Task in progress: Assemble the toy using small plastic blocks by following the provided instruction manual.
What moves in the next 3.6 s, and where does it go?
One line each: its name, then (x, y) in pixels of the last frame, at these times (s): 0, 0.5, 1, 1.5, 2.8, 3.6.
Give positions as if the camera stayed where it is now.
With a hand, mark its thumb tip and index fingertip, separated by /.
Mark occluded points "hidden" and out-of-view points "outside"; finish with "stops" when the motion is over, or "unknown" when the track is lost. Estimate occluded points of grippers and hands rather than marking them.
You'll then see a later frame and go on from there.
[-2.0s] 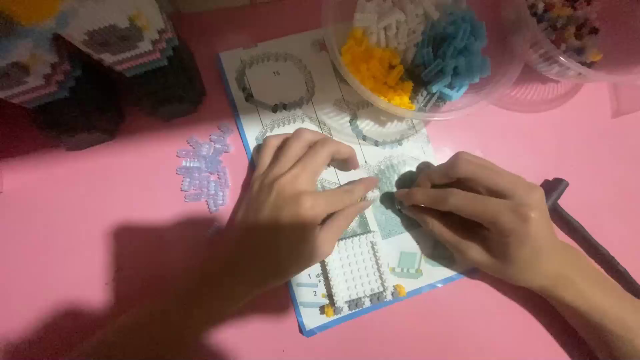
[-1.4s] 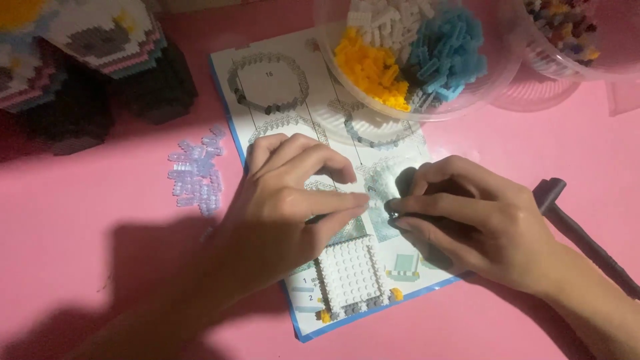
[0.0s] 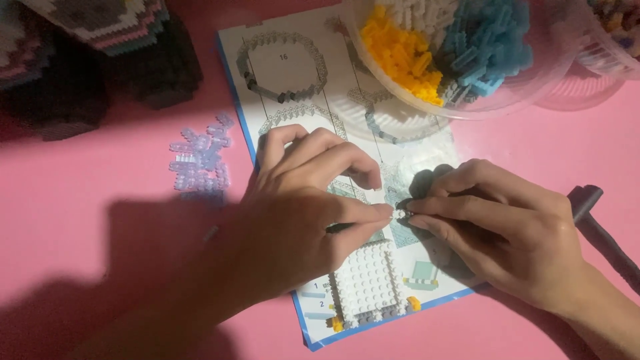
white and grey block strip: (390, 214) (389, 215) (389, 211) (394, 206) (415, 207) (413, 216)
tiny white block: (402, 214) (399, 214) (395, 211) (405, 206) (429, 211) (432, 218)
left hand: (384, 218)/(388, 225) (380, 212)/(386, 229) (383, 214)/(381, 226) (388, 213)/(384, 220) (391, 200)/(397, 208) (382, 192)/(397, 208)
right hand: (424, 225)/(414, 207) (417, 222)/(410, 208) (424, 236)/(404, 203) (439, 229)/(415, 197) (435, 221)/(427, 199) (434, 232)/(435, 208)

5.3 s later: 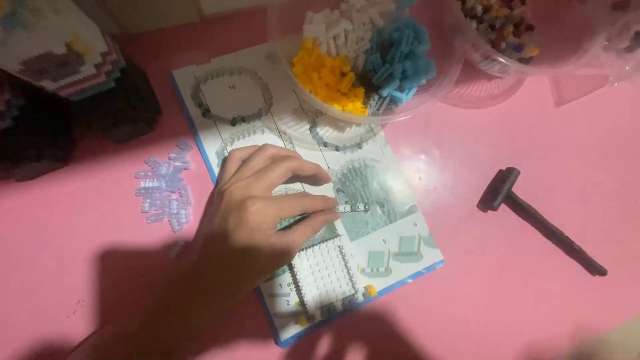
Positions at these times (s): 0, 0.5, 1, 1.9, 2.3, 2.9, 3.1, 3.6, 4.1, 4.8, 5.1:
white and grey block strip: (349, 208) (347, 205) (343, 223) (345, 232) stops
small white block: hidden hidden hidden hidden hidden (358, 17) (382, 19) hidden hidden hidden hidden
left hand: (339, 214)/(333, 208) (336, 207)/(331, 205) (336, 229)/(330, 221) (335, 237)/(333, 233) (336, 237)/(333, 234) (338, 239)/(335, 234) (337, 238)/(335, 234) (336, 240)/(334, 237) stops

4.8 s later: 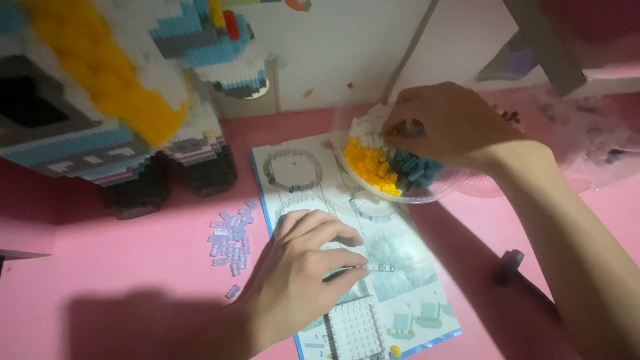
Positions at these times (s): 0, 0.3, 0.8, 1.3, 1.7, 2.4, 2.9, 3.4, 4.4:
white and grey block strip: (377, 267) (378, 266) (386, 262) stops
tiny white block: hidden hidden hidden (416, 279) (407, 266) (404, 265) (403, 264) (401, 263) (407, 264)
left hand: (369, 271)/(364, 269) (371, 269)/(365, 268) (377, 270)/(369, 268) (377, 263)/(369, 268) (378, 262)/(370, 267) (376, 260)/(359, 271) (373, 260)/(361, 271) (371, 258)/(359, 271) (374, 265)/(370, 268)
right hand: (393, 142)/(391, 140) (424, 142)/(433, 147) (428, 297)/(430, 279) (422, 289)/(426, 276) (415, 279)/(414, 263) (412, 276)/(413, 262) (409, 275)/(411, 260) (415, 275)/(411, 257) (561, 321)/(572, 303)

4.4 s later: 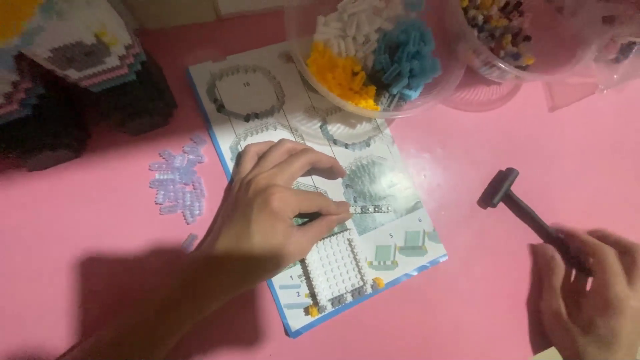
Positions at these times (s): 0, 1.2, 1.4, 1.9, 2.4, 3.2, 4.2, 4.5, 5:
white and grey block strip: (367, 209) (367, 219) (372, 221) (368, 238) (368, 242) (370, 246) (372, 244) (374, 240) (374, 232)
small black toy hammer: (535, 223) (536, 223) (538, 223) (551, 245) stops
tiny white block: (386, 209) (387, 220) (391, 223) (389, 240) (393, 243) (396, 247) (399, 244) (401, 241) (396, 231)
left hand: (348, 214)/(345, 217) (350, 224)/(351, 223) (351, 223)/(350, 222) (351, 244)/(344, 238) (354, 250)/(343, 243) (353, 252)/(344, 247) (359, 252)/(347, 247) (360, 249)/(347, 239) (358, 242)/(353, 240)
right hand: (543, 249)/(556, 230) (578, 263)/(558, 252) (561, 241)/(571, 243) (602, 120)/(617, 145) (534, 39)/(517, 43) (521, 52)/(527, 72) (504, 41)/(499, 62) (507, 37)/(522, 67) (427, 217)/(437, 227)

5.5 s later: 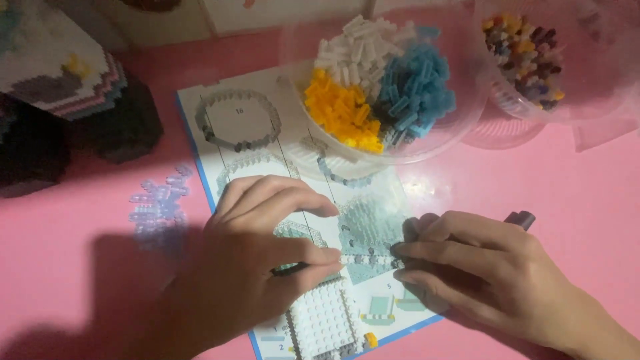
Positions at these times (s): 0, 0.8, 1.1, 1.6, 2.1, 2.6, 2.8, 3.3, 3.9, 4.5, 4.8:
white and grey block strip: (364, 259) (361, 259) (359, 257) (358, 256) (361, 257) (362, 257) (360, 258) (359, 264) (357, 263) (356, 271) (357, 273)
tiny grey block: (397, 263) (393, 261) (391, 259) (390, 258) (390, 257) hidden hidden hidden hidden (381, 272) (382, 275)
left hand: (340, 260)/(329, 270) (342, 264)/(331, 274) (340, 264)/(329, 274) (334, 259)/(328, 274) (338, 261)/(332, 274) (339, 260)/(333, 272) (338, 260)/(328, 270) (348, 274)/(332, 257) (347, 270)/(331, 265) (335, 274)/(319, 272) (335, 275)/(319, 274)
right hand: (411, 288)/(395, 252) (403, 275)/(395, 259) (401, 277)/(394, 259) (398, 275)/(396, 259) (403, 282)/(395, 256) (390, 301)/(389, 251) (389, 279)/(391, 255) (389, 280)/(391, 254) (387, 280)/(387, 260) (599, 90)/(589, 91) (528, 76)/(521, 75)

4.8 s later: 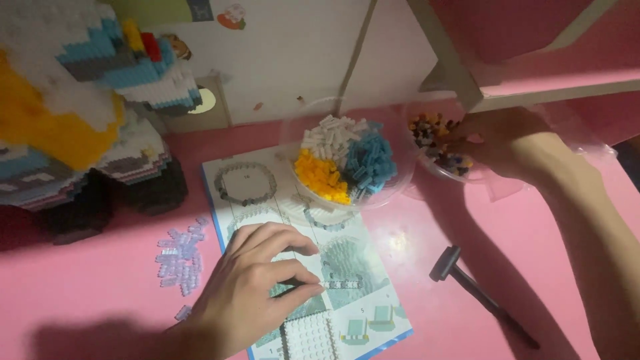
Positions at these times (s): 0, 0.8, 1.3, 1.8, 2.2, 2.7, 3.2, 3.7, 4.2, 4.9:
white and grey block strip: (341, 285) (338, 281) (345, 276) (344, 275) (345, 273) (346, 273) (346, 273) (346, 274) (343, 273) (338, 269)
tiny grey block: (360, 285) (354, 280) (364, 276) (364, 274) (364, 272) (365, 273) (363, 272) (363, 272) (359, 271) hidden
tiny yellow block: hidden (404, 306) (373, 281) (371, 280) (371, 281) (372, 283) (370, 278) (370, 276) (365, 274) hidden
left hand: (324, 288)/(311, 288) (327, 288)/(312, 285) (326, 281)/(312, 285) (326, 278)/(313, 284) (327, 275)/(313, 283) (327, 276)/(314, 284) (326, 277)/(312, 285) (327, 278)/(314, 285) (325, 276)/(307, 287) (322, 269)/(310, 273)
right hand: (448, 142)/(446, 142) (403, 307)/(408, 301) (383, 295)/(371, 273) (372, 292)/(371, 278) (374, 289)/(370, 277) (378, 295)/(370, 278) (377, 284)/(371, 274) (375, 286)/(372, 274) (368, 284)/(370, 272) (356, 299)/(359, 265)

